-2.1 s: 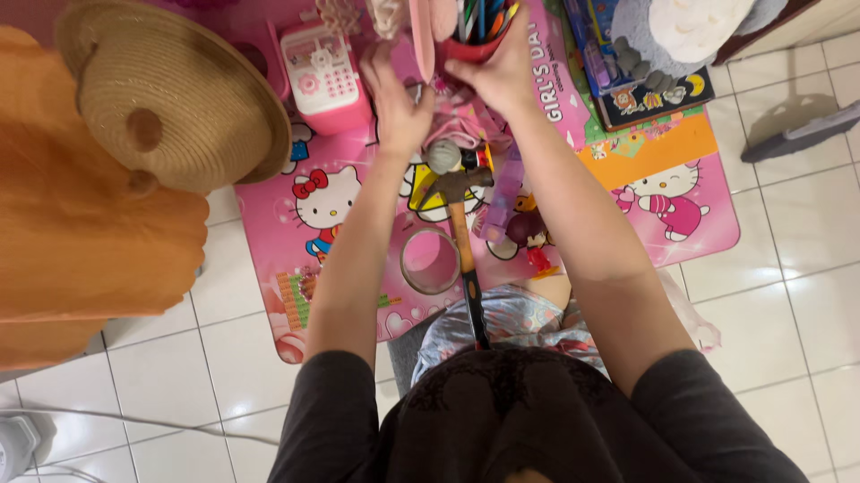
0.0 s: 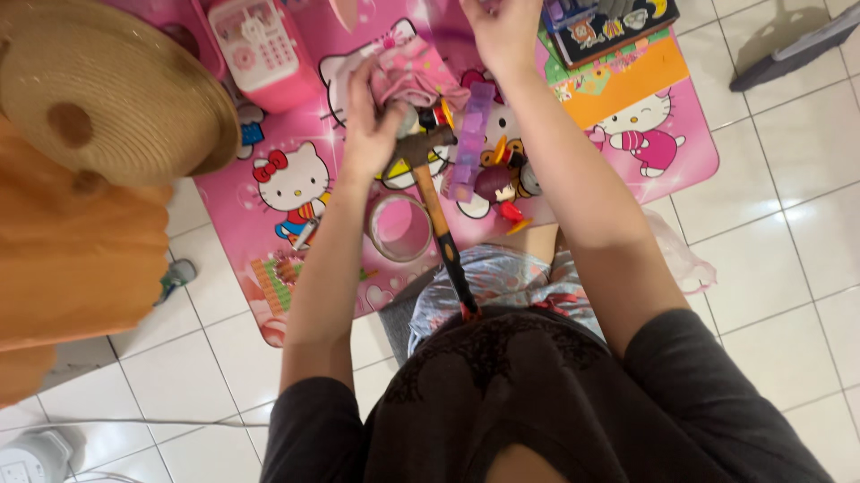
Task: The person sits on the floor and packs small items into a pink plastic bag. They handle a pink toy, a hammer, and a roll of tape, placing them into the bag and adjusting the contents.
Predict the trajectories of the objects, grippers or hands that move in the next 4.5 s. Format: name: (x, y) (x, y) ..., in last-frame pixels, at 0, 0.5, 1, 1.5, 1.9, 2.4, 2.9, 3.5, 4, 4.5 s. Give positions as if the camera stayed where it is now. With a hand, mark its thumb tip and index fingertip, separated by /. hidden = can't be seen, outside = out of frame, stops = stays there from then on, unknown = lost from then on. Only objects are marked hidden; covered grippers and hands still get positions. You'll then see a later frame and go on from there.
pink patterned cloth: (414, 75) (450, 78) (515, 99) (573, 143) (584, 128) (622, 149) (622, 149) (622, 149) (622, 149) (581, 133)
right hand: outside (447, 83)/(444, 84) (530, 119)/(523, 121) (563, 172)/(562, 176) (605, 156)/(593, 125) (626, 237)/(606, 226) (669, 278)/(668, 273) (648, 277)/(651, 267) (675, 205)/(707, 183) (569, 139)/(577, 123)

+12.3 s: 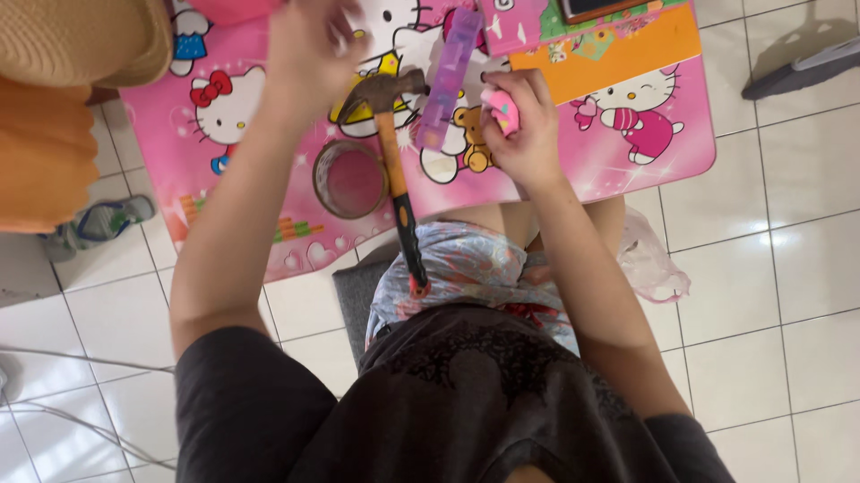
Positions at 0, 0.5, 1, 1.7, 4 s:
pink patterned cloth: (501, 110) (544, 148) (585, 184) (611, 165) (627, 117)
roll of brown tape: (351, 177) (340, 161) (511, 115) (491, 107) (491, 107)
long purple plastic pill box: (449, 78) (443, 94) (611, 141) (611, 122) outside
right hand: (487, 115)/(486, 82) (445, 158)/(427, 123) (574, 191)/(585, 143) (610, 165)/(622, 120) (624, 118)/(634, 96)

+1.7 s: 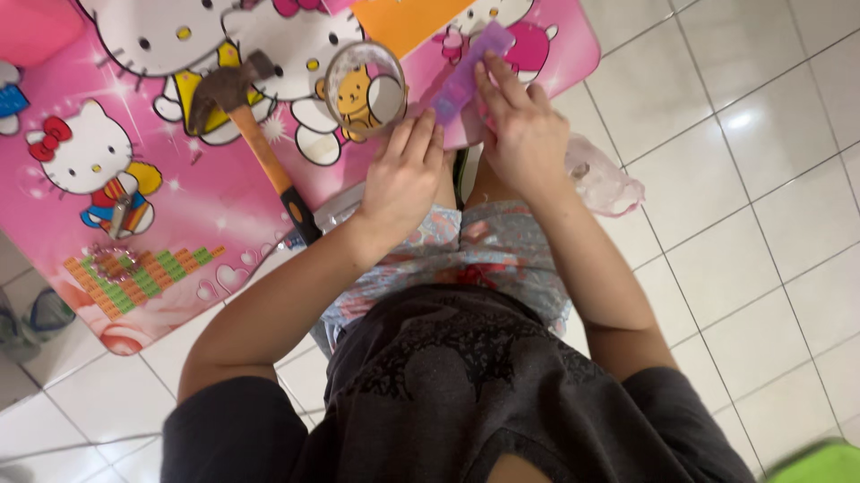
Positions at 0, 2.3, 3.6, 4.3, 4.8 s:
pink patterned cloth: (486, 118) (485, 60) (456, 164) (497, 157) (501, 138)
claw hammer with orange and black handle: (270, 164) (270, 164) (255, 180) (482, 115) (482, 108)
long purple plastic pill box: (468, 74) outside outside stops
beaded bracelet: (112, 262) (112, 262) (112, 262) (112, 262) (130, 254)
left hand: (432, 163)/(434, 128) outside (333, 239)/(309, 223) (430, 250)/(411, 211) (121, 285)/(74, 275)
right hand: (488, 118)/(476, 67) (484, 63)/(482, 36) (443, 150)/(444, 117) (463, 155)/(472, 156) (467, 142)/(498, 150)

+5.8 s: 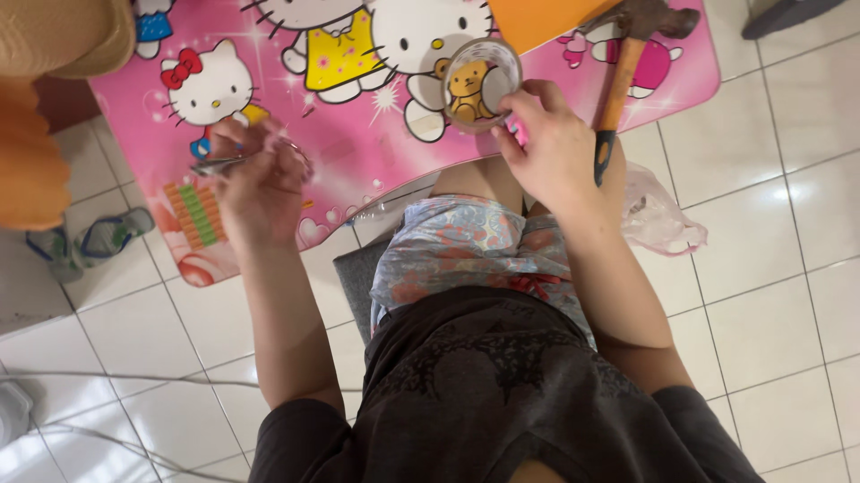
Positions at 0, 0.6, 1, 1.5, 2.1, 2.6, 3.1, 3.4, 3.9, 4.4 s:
pink patterned cloth: (517, 131) (567, 152) (588, 163) (508, 190) (546, 207) (655, 231) (661, 215) (669, 209) (742, 161) (534, 133)
roll of brown tape: (480, 85) (525, 95) (443, 73) (124, 189) (151, 201) stops
metal nail clipper: (219, 165) hidden hidden hidden (486, 142) (590, 77) (673, 70) (666, 63) (655, 53) (655, 53)
beaded bracelet: (286, 161) hidden hidden hidden hidden hidden hidden hidden (625, 54) (625, 54)
left hand: (265, 156)/(245, 146) (525, 158)/(526, 132) (454, 140)/(446, 124) (165, 199)/(146, 204) (493, 163)/(479, 142) (614, 84)/(610, 71) (673, 82)/(685, 57) (665, 77)/(674, 56) (737, 199)/(790, 150) (547, 120)/(535, 85)
right hand: (498, 129)/(503, 110) (548, 148)/(566, 112) (554, 176)/(599, 87) (496, 189)/(495, 155) (533, 199)/(538, 166) (672, 213)/(677, 199) (666, 196)/(667, 180) (676, 189)/(678, 172) (825, 173)/(776, 112) (693, 234)/(736, 226)

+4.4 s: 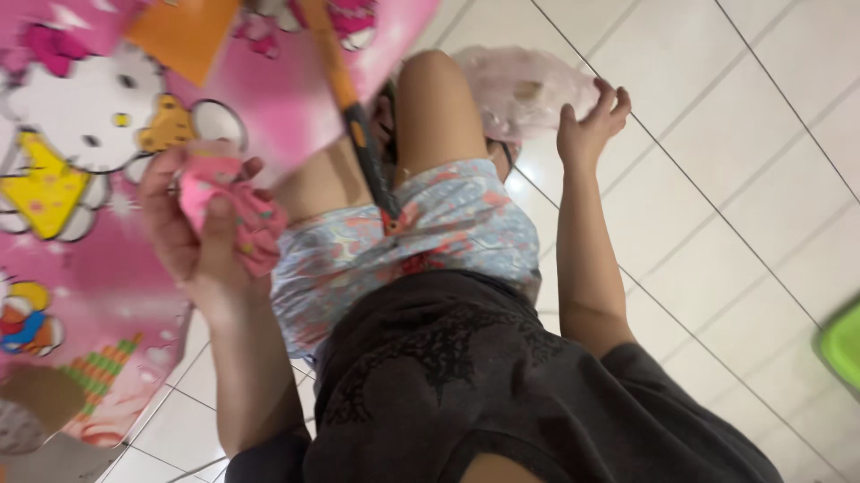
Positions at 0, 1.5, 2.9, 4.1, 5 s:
pink patterned cloth: (226, 208) outside hidden hidden hidden
pink plastic bag: (524, 91) outside (208, 325) (222, 307) (234, 302)
left hand: (224, 190)/(185, 159) outside (247, 361)/(231, 342) (12, 266)/outside outside
right hand: (561, 106)/(596, 75) (234, 426)/(162, 439) (258, 271)/(209, 243) (274, 270)/(221, 235) (281, 271)/(228, 232)

